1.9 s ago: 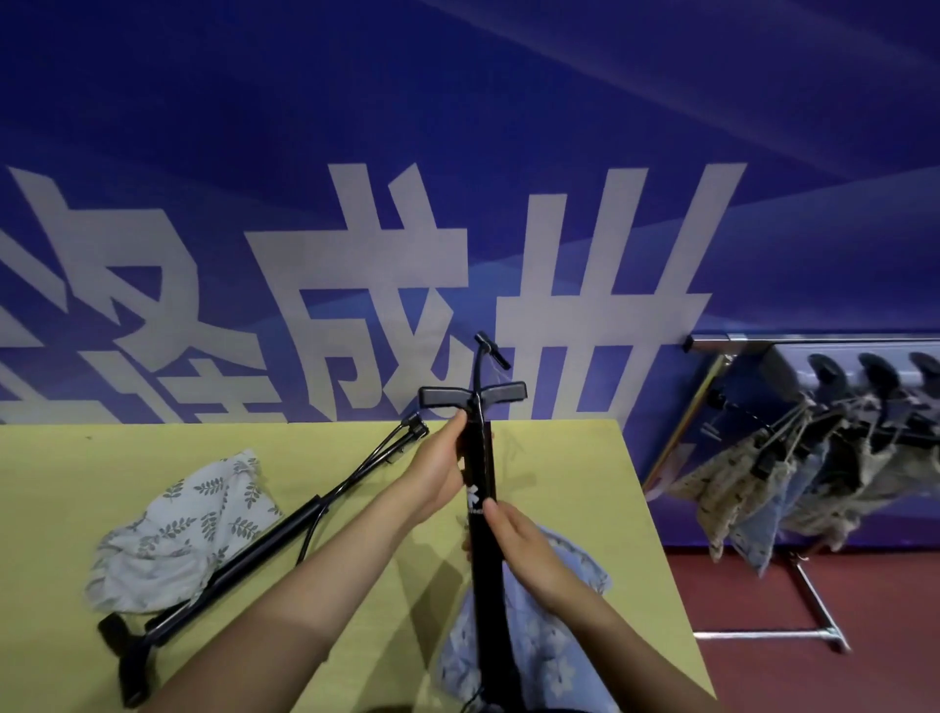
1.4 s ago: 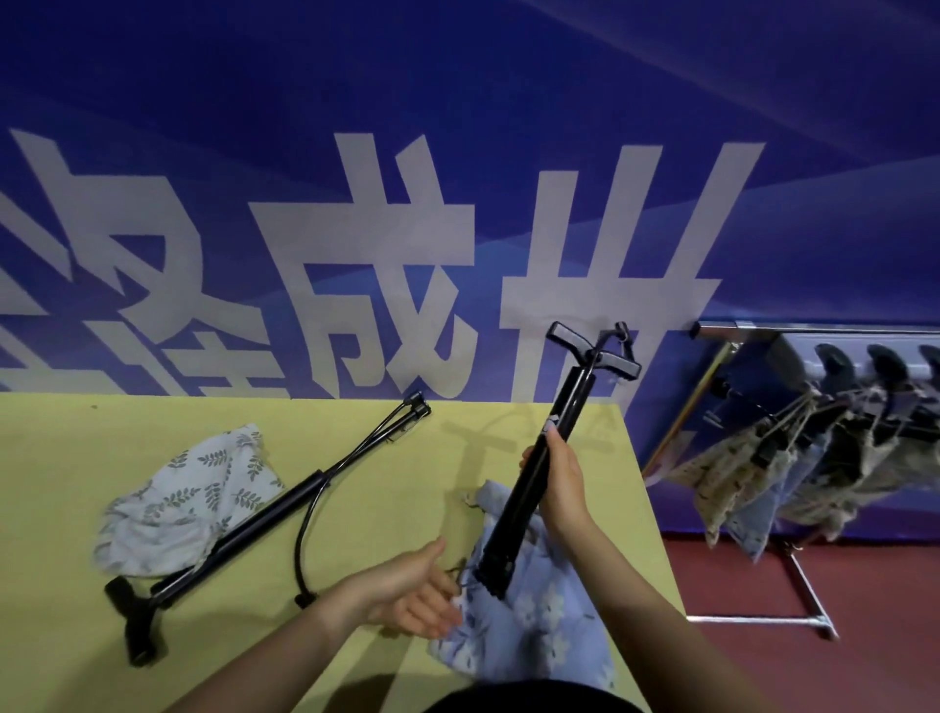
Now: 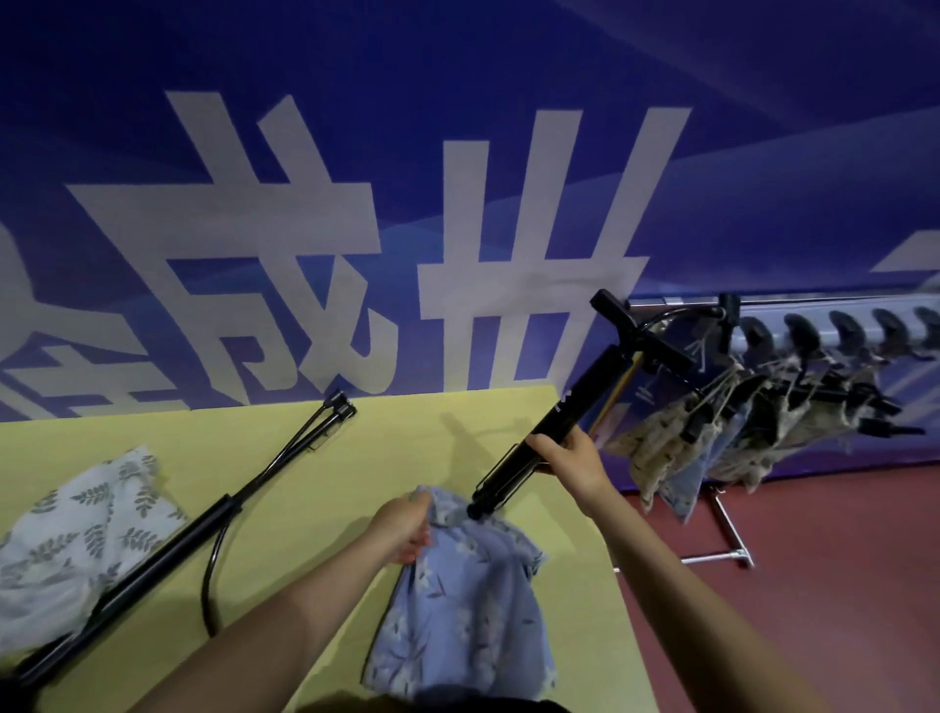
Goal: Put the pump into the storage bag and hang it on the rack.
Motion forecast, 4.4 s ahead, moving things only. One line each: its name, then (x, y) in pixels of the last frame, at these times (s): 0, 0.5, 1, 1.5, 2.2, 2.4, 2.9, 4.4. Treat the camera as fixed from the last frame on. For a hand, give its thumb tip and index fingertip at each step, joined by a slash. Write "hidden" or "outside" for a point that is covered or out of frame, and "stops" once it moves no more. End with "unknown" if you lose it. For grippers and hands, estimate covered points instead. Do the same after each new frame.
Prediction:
black hand pump: (562, 420) (537, 429) (465, 467) (382, 520) (336, 514) (336, 525) (286, 495) (375, 450)
blue floral drawstring bag: (461, 603) (457, 591) (434, 541) (395, 619) (342, 582) (346, 582) (306, 551) (356, 558)
left hand: (426, 490)/(428, 525) (433, 490)/(448, 488) (404, 434)/(420, 446) (300, 408)/(342, 427) (262, 442)/(270, 484) (264, 449)/(296, 469) (234, 439)/(230, 453) (239, 451)/(224, 447)
right hand: (528, 441)/(535, 436) (509, 447)/(513, 444) (442, 503)/(449, 496) (377, 549)/(374, 504) (425, 510)/(426, 522) (396, 516)/(396, 548) (387, 460)/(385, 464) (411, 397)/(395, 420)

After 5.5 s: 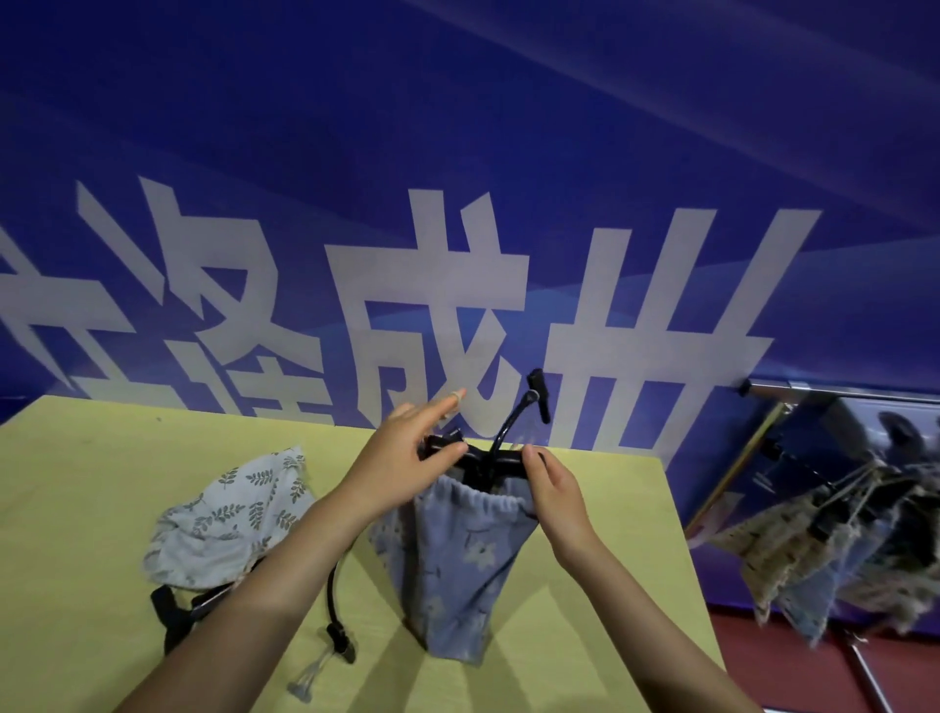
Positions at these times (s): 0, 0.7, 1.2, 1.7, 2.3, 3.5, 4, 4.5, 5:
black hand pump: (482, 470) (447, 471) (445, 482) (442, 475) (449, 477) (465, 467) (454, 478) (412, 481) (432, 496)
blue floral drawstring bag: (458, 556) (448, 566) (442, 577) (437, 562) (443, 572) (459, 573) (430, 573) (393, 573) (413, 576)
left hand: (464, 440)/(462, 382) (450, 432)/(436, 447) (447, 433)/(428, 450) (445, 440)/(428, 452) (443, 456)/(449, 444) (417, 436)/(433, 437) (413, 431)/(433, 406) (380, 451)/(393, 418) (410, 457)/(423, 429)
right hand: (525, 447)/(504, 460) (522, 494)/(515, 489) (525, 499)/(523, 506) (532, 459)/(529, 445) (523, 440)/(516, 429) (465, 449)/(476, 421) (452, 467)/(463, 440) (414, 455)/(421, 433) (437, 458)/(444, 435)

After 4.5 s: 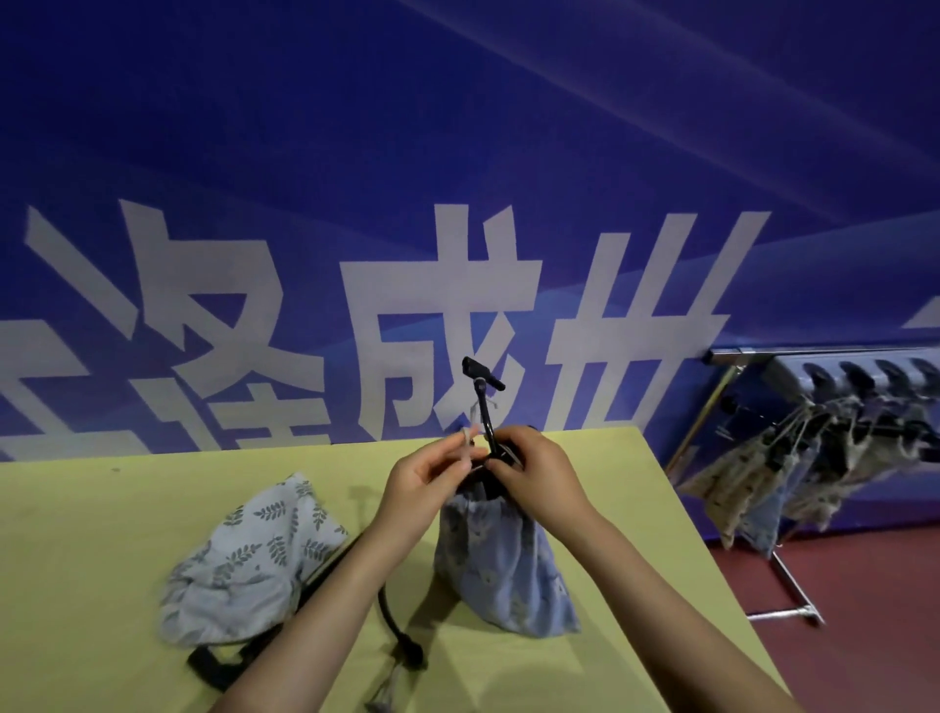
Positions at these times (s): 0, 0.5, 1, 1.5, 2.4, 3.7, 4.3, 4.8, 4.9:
black hand pump: (489, 481) (515, 491) (602, 451) (656, 466) (761, 463) outside outside outside outside
blue floral drawstring bag: (502, 566) (515, 568) (598, 506) (631, 539) (713, 536) outside (927, 472) stops
left hand: (467, 458)/(476, 426) (489, 459)/(503, 431) (564, 393)/(592, 371) (639, 403)/(648, 387) (753, 416)/(770, 413) outside outside outside outside
right hand: (488, 457)/(486, 436) (509, 456)/(508, 435) (602, 391)/(589, 362) (668, 434)/(665, 398) (778, 399)/(764, 353) outside outside outside outside

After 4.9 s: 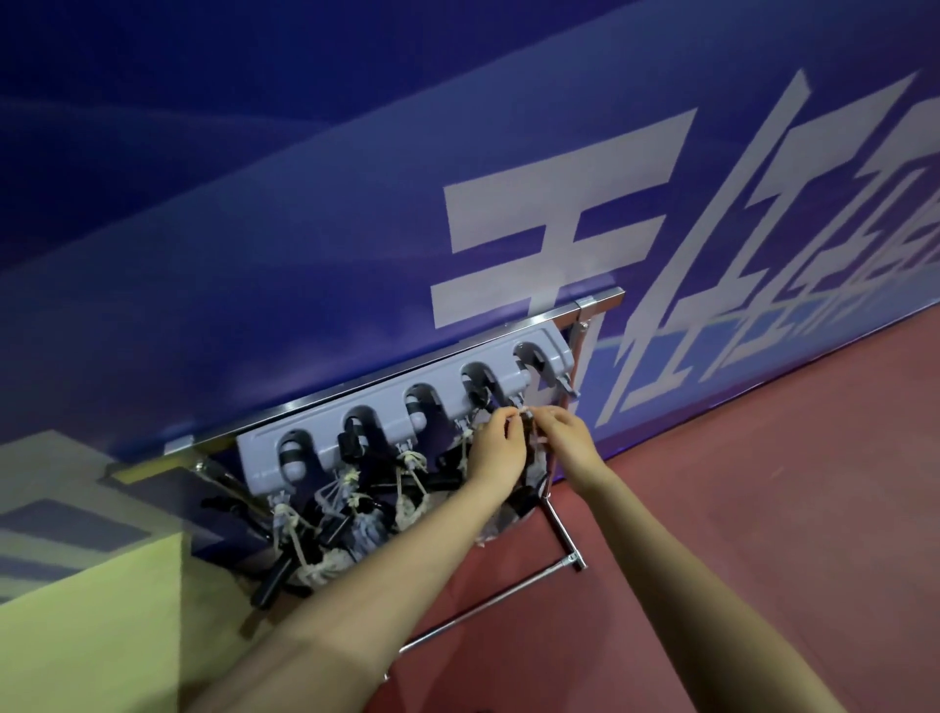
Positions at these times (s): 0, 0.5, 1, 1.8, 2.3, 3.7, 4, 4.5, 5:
black hand pump: (521, 492) (523, 464) (523, 464) hidden hidden hidden hidden hidden hidden
left hand: (516, 412)/(521, 410) (354, 498)/(376, 525) outside outside outside outside outside outside outside
right hand: (530, 411)/(521, 420) (430, 461)/(412, 476) outside outside outside outside outside outside outside

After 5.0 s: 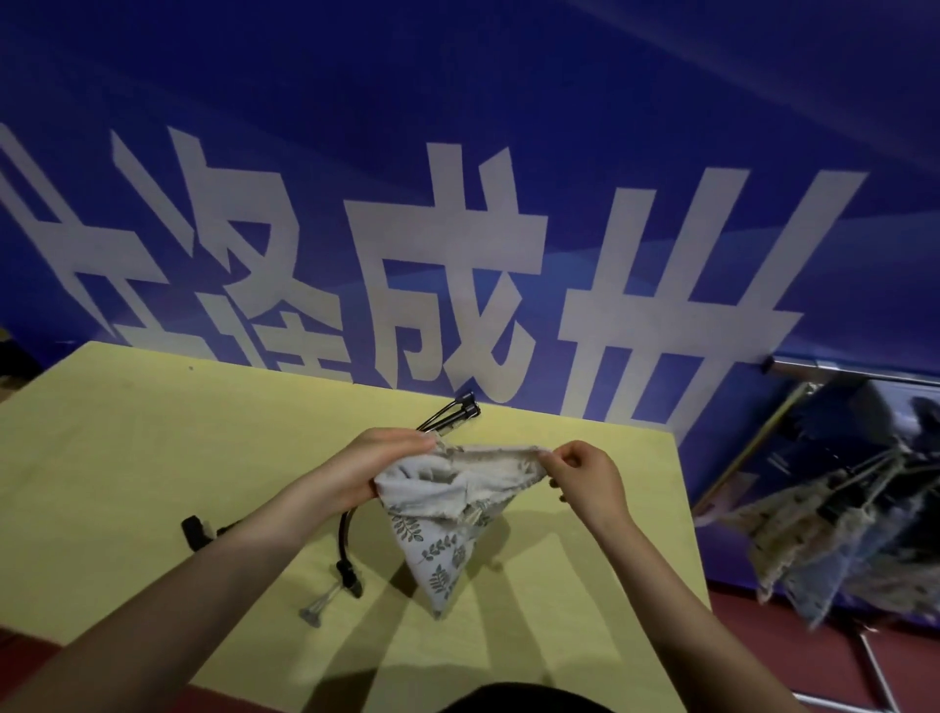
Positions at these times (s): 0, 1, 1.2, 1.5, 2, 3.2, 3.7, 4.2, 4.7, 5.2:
white leaf-print drawstring bag: (452, 507) (407, 502) (361, 476) (364, 485) (385, 499) (386, 497) (421, 554) (438, 536) (469, 551) (475, 552)
black hand pump: (448, 416) (448, 416) (448, 416) (448, 416) (448, 416) (448, 416) (448, 416) (448, 416) (448, 416) (300, 458)
small metal inflation needle: hidden hidden hidden hidden (453, 425) hidden (442, 539) hidden hidden hidden
left hand: (447, 445)/(450, 453) (382, 435)/(391, 448) (330, 410)/(342, 421) (327, 414)/(343, 429) (366, 429)/(368, 439) (385, 420)/(391, 442) (380, 496)/(402, 503) (392, 494)/(406, 491) (407, 525)/(423, 527) (291, 482)/(287, 487)
right hand: (539, 452)/(549, 473) (476, 500)/(480, 511) (462, 482)/(464, 489) (477, 448)/(481, 431) (453, 432)/(458, 421) (411, 451)/(405, 467) (447, 544)/(454, 541) (461, 542)/(471, 481) (489, 517)/(498, 510) (423, 439)/(438, 438)

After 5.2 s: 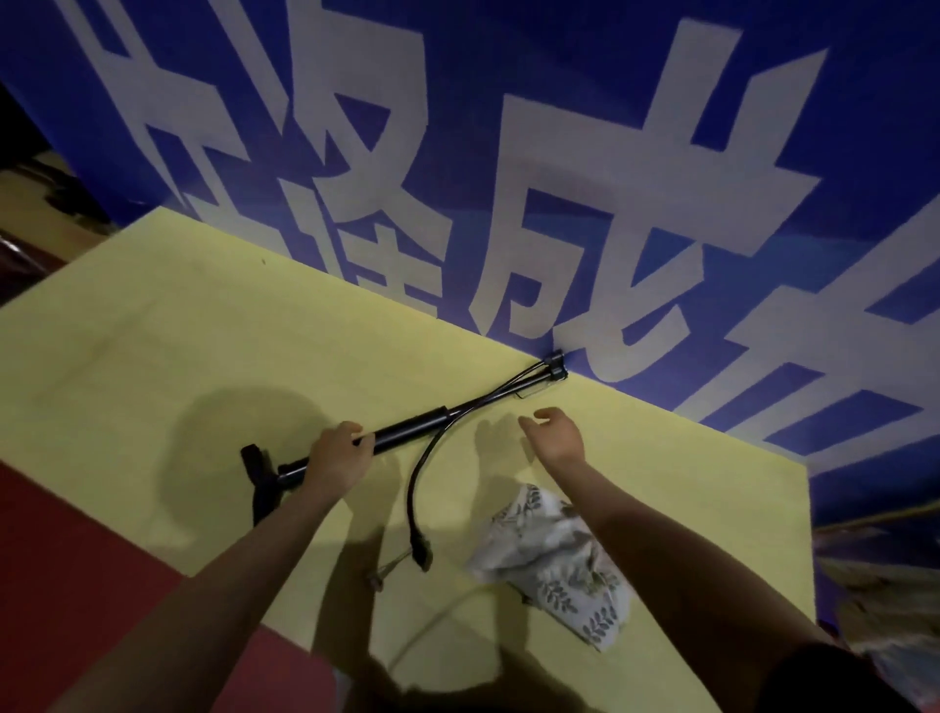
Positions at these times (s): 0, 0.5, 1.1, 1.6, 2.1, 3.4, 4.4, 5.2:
black hand pump: (397, 434) (410, 440) (413, 413) (459, 458) (555, 474) (457, 478) (456, 429) (527, 544)
left hand: (369, 434)/(362, 434) (409, 462)/(401, 436) (426, 400)/(410, 426) (477, 464)/(461, 475) (609, 449)/(577, 492) (586, 481)/(555, 472) (462, 376)/(477, 395) (525, 466)/(538, 489)
right hand: (520, 417)/(533, 416) (509, 384)/(560, 375) (570, 353)/(581, 334) (729, 359)/(720, 370) (845, 382)/(818, 379) (615, 481)/(594, 480) (599, 473)/(586, 493) (626, 415)/(670, 446)

